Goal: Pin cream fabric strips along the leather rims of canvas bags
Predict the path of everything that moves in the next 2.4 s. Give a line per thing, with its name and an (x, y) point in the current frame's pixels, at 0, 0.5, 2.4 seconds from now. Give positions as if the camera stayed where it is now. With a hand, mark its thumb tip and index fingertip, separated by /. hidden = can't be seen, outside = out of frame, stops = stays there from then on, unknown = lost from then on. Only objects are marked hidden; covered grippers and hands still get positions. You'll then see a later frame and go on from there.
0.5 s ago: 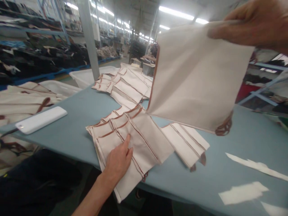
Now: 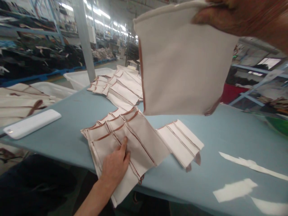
canvas bag with brown leather trim: hidden (198, 97) (175, 140)
canvas bag with brown leather trim: (128, 150) (128, 150) (238, 56)
left hand: (127, 152)/(126, 139) (126, 166)/(128, 157) (121, 143)/(120, 135)

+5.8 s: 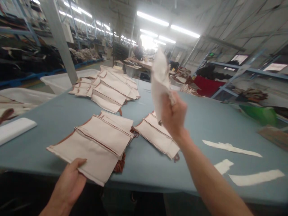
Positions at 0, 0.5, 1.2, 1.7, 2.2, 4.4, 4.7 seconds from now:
canvas bag with brown leather trim: hidden hidden (162, 139) (162, 139) (167, 130) outside outside
canvas bag with brown leather trim: (155, 133) (161, 131) (165, 117) (106, 133) stops
canvas bag with brown leather trim: (161, 84) (105, 165) stops
canvas bag with brown leather trim: (92, 147) (63, 153) (65, 158) stops
left hand: (87, 158)/(88, 143) (82, 150)/(88, 144) (114, 158)/(115, 150) (104, 159)/(107, 158) (105, 163)/(106, 160) unknown
right hand: (162, 98)/(156, 101) (151, 140)/(153, 136) (163, 116)/(165, 115) (110, 148)/(111, 135) (160, 140)/(163, 136) outside outside/(138, 211)

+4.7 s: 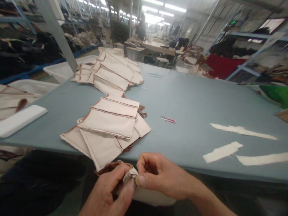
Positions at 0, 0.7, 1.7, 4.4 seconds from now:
canvas bag with brown leather trim: (137, 189) (136, 189) (128, 186) (145, 183)
cream fabric strip: (222, 152) (222, 152) (222, 152) (188, 136)
right hand: (129, 189)/(142, 180) (123, 178)/(137, 177) (126, 180)/(136, 185) (174, 141)/(174, 144)

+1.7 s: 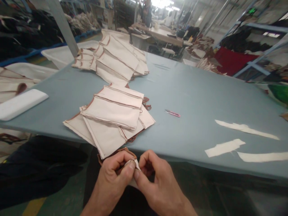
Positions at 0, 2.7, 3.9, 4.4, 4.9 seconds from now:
canvas bag with brown leather trim: (133, 174) (148, 172) (142, 173) (149, 175) (149, 175)
cream fabric strip: (225, 148) (196, 129) (169, 131) (171, 130) (174, 130)
cream fabric strip: hidden (191, 131) (167, 133) stops
left hand: (134, 161)/(133, 173) (145, 154)/(143, 161) (138, 151)/(138, 149) (144, 153)/(146, 143) (143, 153)/(145, 142)
right hand: (132, 169)/(142, 174) (178, 135)/(177, 138) (144, 149)/(146, 146) (154, 140)/(152, 146) (171, 134)/(169, 142)

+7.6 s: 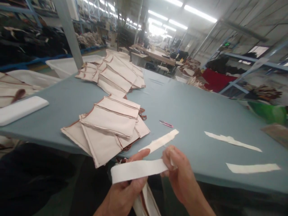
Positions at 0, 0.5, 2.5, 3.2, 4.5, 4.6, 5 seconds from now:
canvas bag with brown leather trim: (144, 199) (139, 201) (128, 185) (129, 182) (129, 177) (128, 178) (122, 175)
cream fabric strip: (140, 169) (138, 183) (143, 179) (143, 171) (140, 170) (141, 170) (137, 177)
left hand: (145, 171)/(143, 154) (146, 179)/(145, 189) (132, 162)/(127, 181) (135, 157)/(129, 178) (134, 165)/(133, 175) (134, 167)/(135, 175) (131, 173)/(137, 173)
right hand: (168, 149)/(170, 165) (160, 170)/(162, 163) (147, 173)/(145, 187) (141, 167)/(144, 175) (137, 164)/(140, 173) stops

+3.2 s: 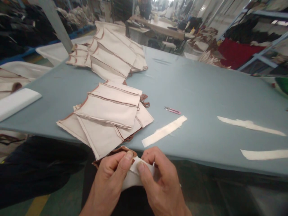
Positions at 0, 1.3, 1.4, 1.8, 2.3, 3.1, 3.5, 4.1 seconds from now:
canvas bag with brown leather trim: (130, 175) (130, 169) (130, 170) (124, 167) (130, 187) (129, 203) (128, 202) (123, 206)
cream fabric strip: (143, 168) (141, 165) (141, 165) (138, 172) (139, 187) (135, 208) (132, 205) (125, 214)
left hand: (133, 153)/(129, 174) (133, 160)/(134, 170) (134, 162)/(136, 170) (131, 168)/(138, 167) (126, 168)/(129, 177) (121, 183)/(125, 190) (114, 181)/(122, 185) (111, 192)/(131, 190)
right hand: (141, 163)/(144, 172) (137, 158)/(141, 168) (137, 159)/(140, 168) (138, 160)/(142, 169) (137, 156)/(139, 168) (131, 182)/(130, 182) (128, 180)/(130, 181) (125, 193)/(126, 191)

